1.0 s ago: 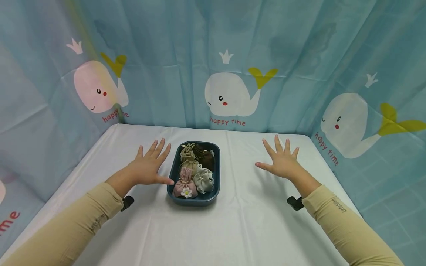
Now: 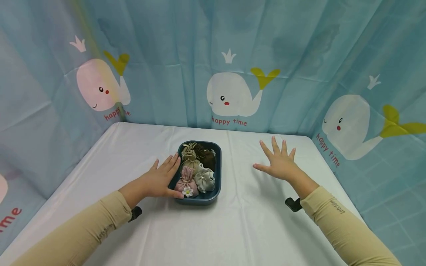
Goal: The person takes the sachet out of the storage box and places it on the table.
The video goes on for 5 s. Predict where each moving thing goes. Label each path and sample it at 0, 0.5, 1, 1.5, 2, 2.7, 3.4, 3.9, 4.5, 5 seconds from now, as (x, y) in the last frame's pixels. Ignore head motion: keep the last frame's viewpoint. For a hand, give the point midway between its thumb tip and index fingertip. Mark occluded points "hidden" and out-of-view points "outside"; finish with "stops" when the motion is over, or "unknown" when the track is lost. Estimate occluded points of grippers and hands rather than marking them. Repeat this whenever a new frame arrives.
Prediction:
right hand: (254, 153) (252, 153) (241, 150) (227, 150) (218, 151) (205, 165) (202, 176) (203, 177) (203, 173) (205, 168)

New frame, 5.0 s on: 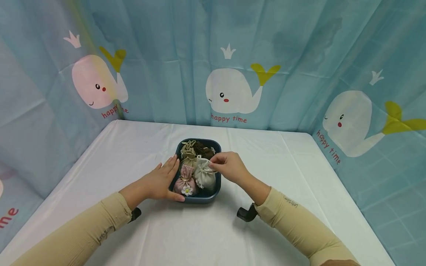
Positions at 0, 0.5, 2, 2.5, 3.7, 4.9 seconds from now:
white fabric sachet: (205, 174) (208, 168) (235, 153) (239, 155) stops
right hand: (204, 167) (209, 160) (237, 144) (241, 147) (242, 149) (221, 145)

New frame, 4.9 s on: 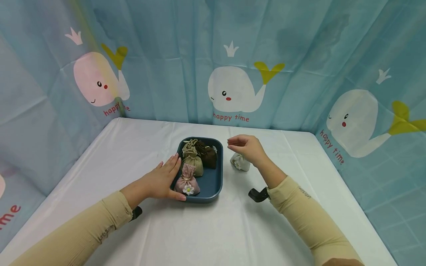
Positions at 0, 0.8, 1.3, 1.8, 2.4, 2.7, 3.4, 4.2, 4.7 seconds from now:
pink sachet with flower: (188, 183) (188, 183) (188, 183) (188, 183) (188, 183) (187, 184) (187, 184) (192, 179) (196, 172)
right hand: (223, 145) (194, 157) (185, 164) (184, 169) (182, 173) (181, 172) (182, 175) (187, 168) (193, 161)

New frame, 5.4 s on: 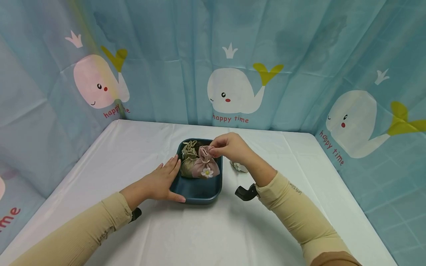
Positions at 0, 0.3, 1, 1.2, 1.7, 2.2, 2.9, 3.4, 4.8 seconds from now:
pink sachet with flower: (206, 165) (214, 160) (238, 147) (247, 145) (261, 143) (266, 146) (260, 158) stops
right hand: (204, 152) (214, 146) (242, 133) (253, 130) (268, 128) (272, 133) (263, 147) (263, 149) (252, 136)

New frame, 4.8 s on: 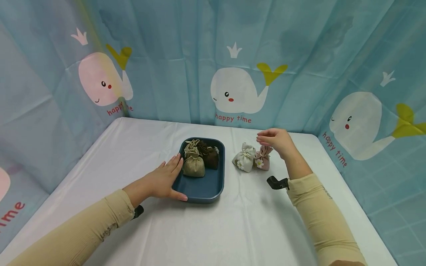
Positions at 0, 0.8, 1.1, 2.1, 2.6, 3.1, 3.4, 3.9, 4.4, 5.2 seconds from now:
khaki fabric sachet: (194, 164) (194, 164) (194, 164) (194, 164) (194, 164) (193, 166) (194, 166) (194, 164) (195, 161) (199, 156)
right hand: (255, 136) (216, 138) (205, 140) (190, 148) (185, 154) (186, 155) (185, 156) (188, 153) (190, 149) (196, 141)

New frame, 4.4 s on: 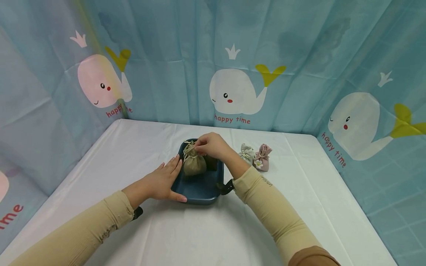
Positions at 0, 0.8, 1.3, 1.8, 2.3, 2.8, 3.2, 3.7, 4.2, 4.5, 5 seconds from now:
khaki fabric sachet: (194, 163) (198, 157) (208, 152) (227, 149) (238, 156) (240, 161) (239, 168) (236, 173) stops
right hand: (189, 150) (195, 142) (208, 136) (228, 133) (239, 140) (241, 148) (240, 155) (238, 161) stops

